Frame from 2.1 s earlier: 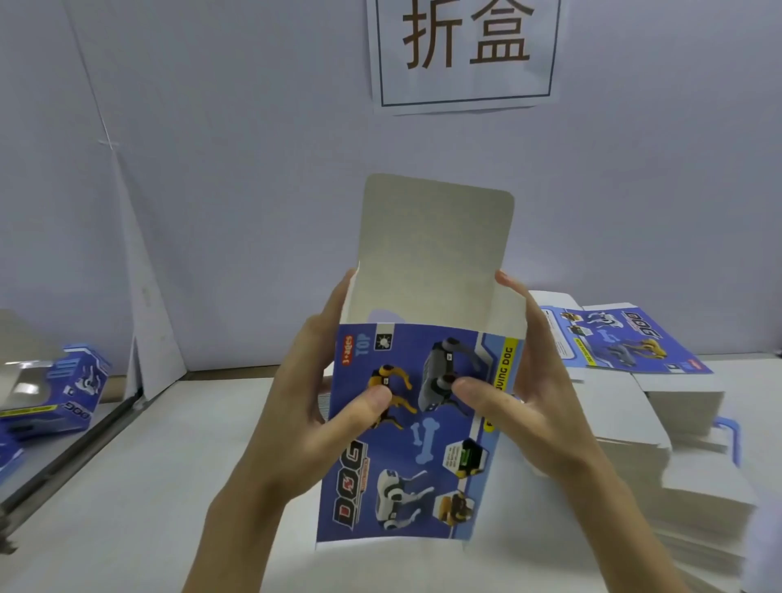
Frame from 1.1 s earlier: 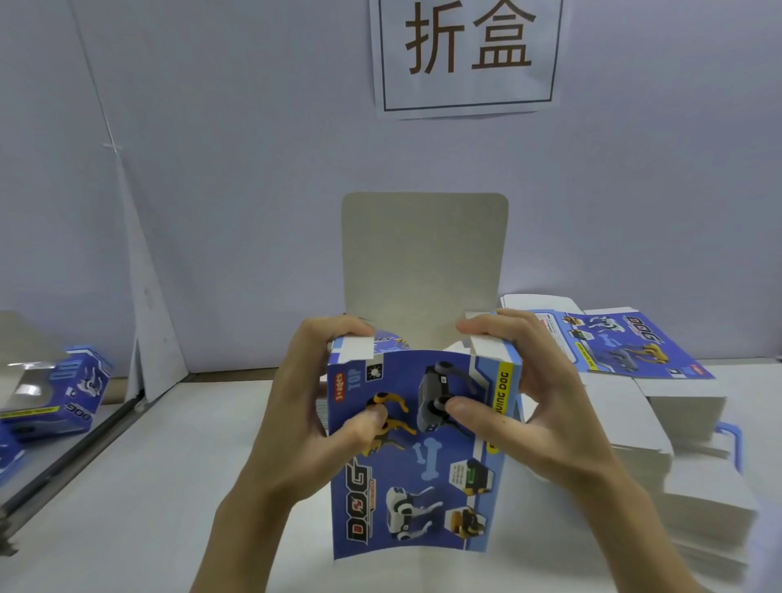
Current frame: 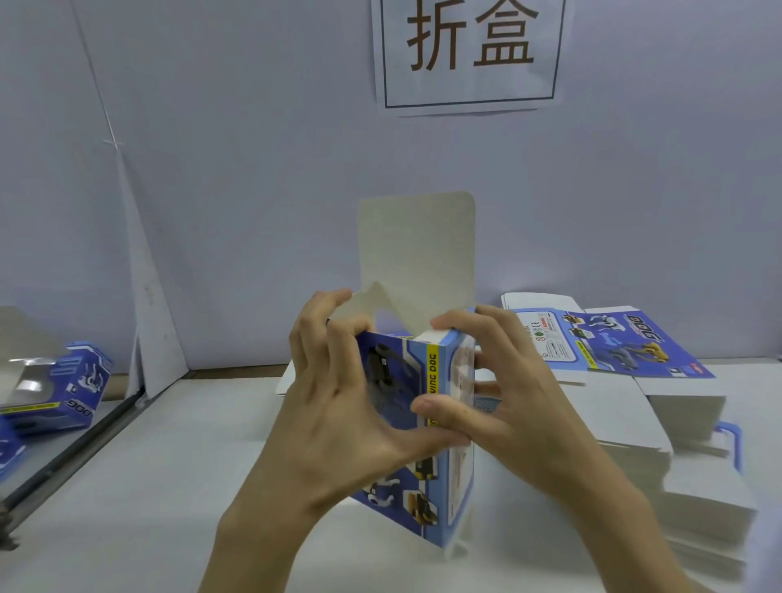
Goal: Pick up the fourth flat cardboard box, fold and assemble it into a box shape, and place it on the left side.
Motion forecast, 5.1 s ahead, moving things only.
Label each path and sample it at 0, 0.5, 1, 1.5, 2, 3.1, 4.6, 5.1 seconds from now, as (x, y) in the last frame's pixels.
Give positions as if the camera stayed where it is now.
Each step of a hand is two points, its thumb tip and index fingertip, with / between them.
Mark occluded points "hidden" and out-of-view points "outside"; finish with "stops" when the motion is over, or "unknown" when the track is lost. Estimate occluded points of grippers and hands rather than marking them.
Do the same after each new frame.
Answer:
blue robot-dog cardboard box: (409, 422) (381, 394) (403, 409) (412, 415) (414, 415) (401, 412) (461, 468) (435, 470)
left hand: (464, 442)/(382, 317) (436, 454)/(401, 347) (459, 471)/(435, 364) (472, 474)/(463, 382) (470, 472)/(461, 380) (470, 443)/(449, 361) (427, 387)/(401, 355) (382, 373)/(387, 344)
right hand: (416, 411)/(428, 323) (512, 315)/(583, 248) (560, 308)/(562, 281) (591, 299)/(550, 300) (568, 298)/(519, 299) (478, 336)/(454, 296) (502, 339)/(487, 325) (480, 357)/(470, 326)

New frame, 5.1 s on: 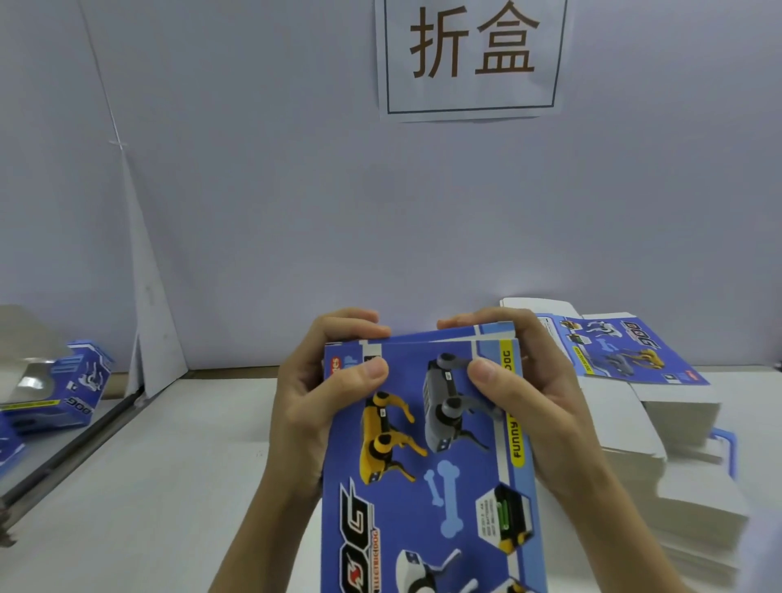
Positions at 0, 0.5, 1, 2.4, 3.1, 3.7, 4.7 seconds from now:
blue robot-dog cardboard box: (430, 471) (423, 473) (435, 474) (426, 376) (349, 388) (351, 318) (418, 387)
left hand: (380, 375)/(385, 346) (374, 371)/(374, 345) (371, 370)/(370, 361) (396, 353)/(381, 297) (229, 321)/(289, 323) (278, 336)/(300, 343) (409, 382)/(384, 328)
right hand: (476, 361)/(467, 330) (468, 356)/(463, 318) (482, 358)/(470, 340) (472, 364)/(481, 299) (460, 371)/(438, 372) (562, 337)/(565, 308) (438, 407)/(449, 350)

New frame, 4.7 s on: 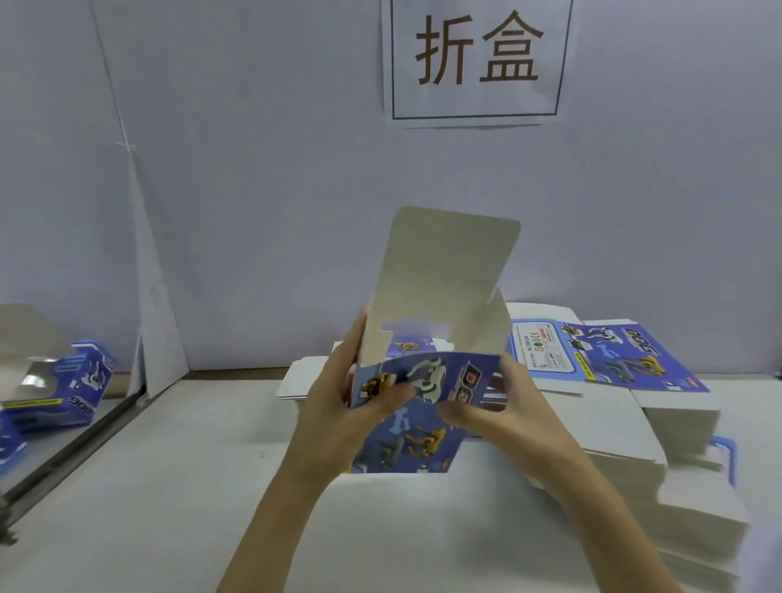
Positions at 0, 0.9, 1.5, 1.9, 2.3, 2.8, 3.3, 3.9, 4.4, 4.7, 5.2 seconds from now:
blue robot-dog cardboard box: (422, 391) (405, 427) (407, 426) (395, 445) (377, 475) (395, 478) (376, 481) (381, 482) (380, 484) (392, 467) (297, 355)
left hand: (413, 386)/(387, 331) (333, 378)/(342, 368) (331, 372)/(342, 363) (394, 413)/(370, 346) (384, 436)/(397, 378) (404, 431)/(420, 384) (381, 449)/(395, 384) (383, 458)/(404, 382) (396, 450)/(397, 368) (342, 488)/(367, 386) (264, 398)/(261, 394)
right hand: (441, 411)/(452, 355) (467, 366)/(459, 388) (480, 376)/(468, 386) (507, 353)/(504, 338) (503, 360)/(504, 319) (517, 344)/(509, 348) (526, 348)/(508, 352) (501, 352)/(475, 352) (470, 364)/(454, 359) (503, 361)/(493, 342) (395, 399)/(390, 368)

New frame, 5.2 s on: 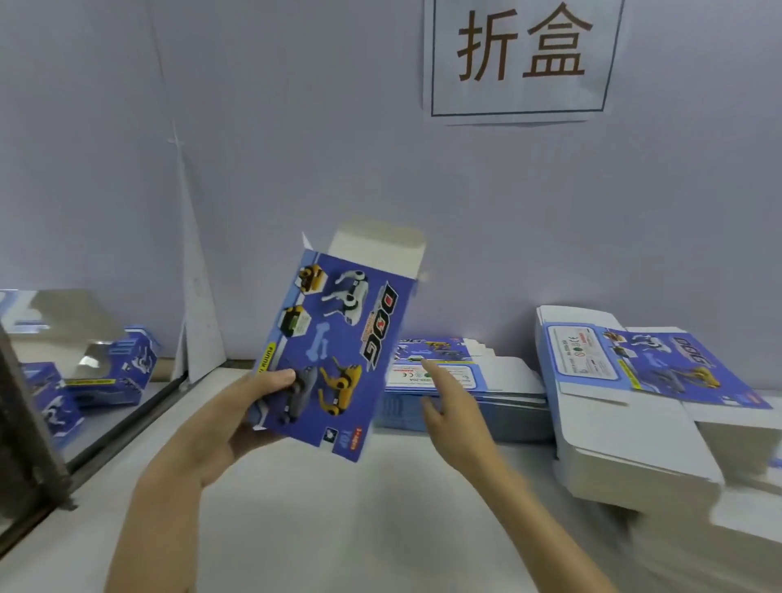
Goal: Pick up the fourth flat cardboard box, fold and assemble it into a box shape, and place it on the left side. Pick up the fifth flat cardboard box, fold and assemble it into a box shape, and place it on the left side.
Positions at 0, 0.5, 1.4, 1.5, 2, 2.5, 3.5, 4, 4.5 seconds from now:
blue robot-dog cardboard box: (336, 348) (18, 228) hidden hidden hidden hidden hidden hidden hidden
blue robot-dog cardboard box: (428, 366) (428, 366) (401, 313) (369, 274) (447, 353) (436, 326) (463, 409) (470, 403) (424, 395)
left hand: (304, 388)/(300, 384) (41, 236)/(89, 248) (355, 347)/(358, 335) (327, 318)/(324, 309) (386, 339)/(356, 309) (416, 346)/(421, 329) (443, 402)/(418, 384) (443, 437)/(436, 383) (400, 415)/(409, 367)
right hand: (428, 397)/(423, 366) (403, 443)/(409, 379) (427, 394)/(419, 340) (435, 377)/(449, 317) (513, 347)/(525, 330) (477, 365)/(497, 309) (466, 341)/(468, 311) (434, 342)/(512, 328) (445, 348)/(463, 343)

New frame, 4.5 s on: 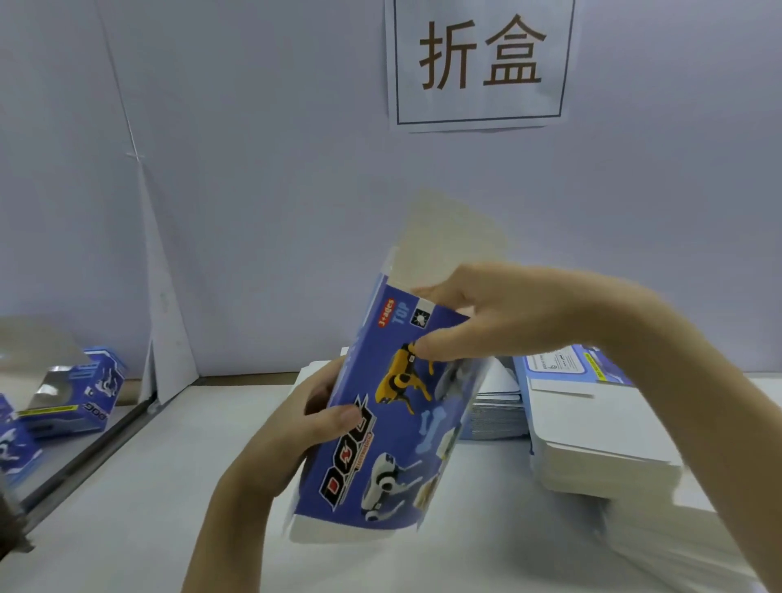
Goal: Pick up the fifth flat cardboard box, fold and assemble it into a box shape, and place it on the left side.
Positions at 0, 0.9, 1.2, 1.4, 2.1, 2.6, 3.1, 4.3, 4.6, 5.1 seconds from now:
blue robot-dog cardboard box: (391, 403) (421, 384) (427, 388) (427, 384) (434, 392) (429, 401) (444, 411) (432, 400) (431, 404) (434, 407)
left hand: (370, 424)/(382, 374) (354, 372)/(358, 365) (363, 357)/(375, 371) (352, 359)/(365, 362) (355, 369)/(370, 369) (418, 404)/(374, 326) (431, 389)/(389, 296) (454, 390)/(410, 293) (486, 430)/(406, 323) (476, 433)/(408, 333)
right hand: (413, 354)/(432, 348) (471, 379)/(455, 388) (483, 369)/(465, 376) (489, 369)/(472, 371) (493, 372)/(481, 364) (449, 404)/(457, 329) (478, 386)/(509, 294) (475, 385)/(481, 303) (467, 393)/(466, 318) (449, 406)/(447, 336)

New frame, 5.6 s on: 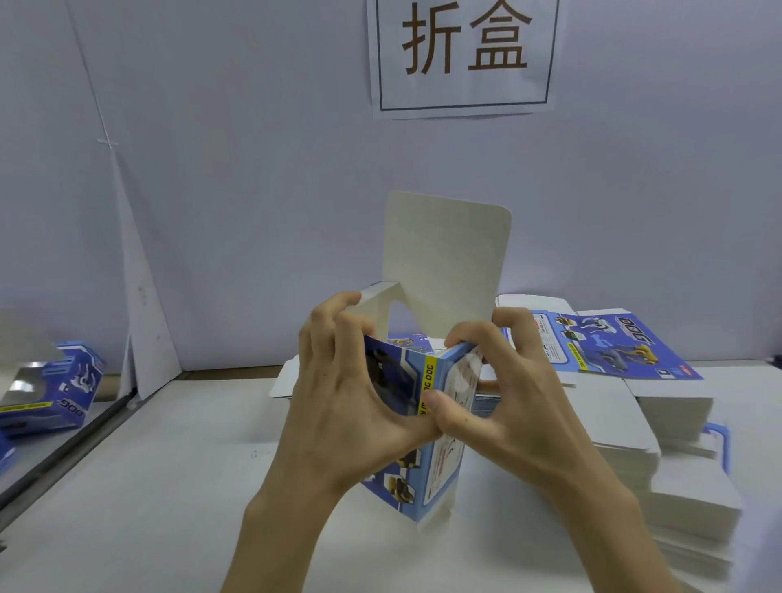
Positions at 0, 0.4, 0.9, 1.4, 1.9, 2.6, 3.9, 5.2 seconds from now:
blue robot-dog cardboard box: (415, 403) (398, 382) (410, 392) (415, 392) (419, 393) (421, 390) (408, 382) (389, 381)
left hand: (449, 411)/(385, 328) (449, 404)/(388, 335) (465, 433)/(409, 342) (473, 429)/(416, 334) (473, 436)/(422, 341) (480, 431)/(424, 334) (470, 419)/(406, 332) (483, 411)/(393, 262)
right hand: (428, 399)/(441, 341) (461, 364)/(476, 271) (486, 231)/(481, 217) (499, 236)/(482, 215) (472, 203)/(469, 228) (465, 238)/(455, 230) (475, 341)/(460, 293) (430, 352)/(414, 297)

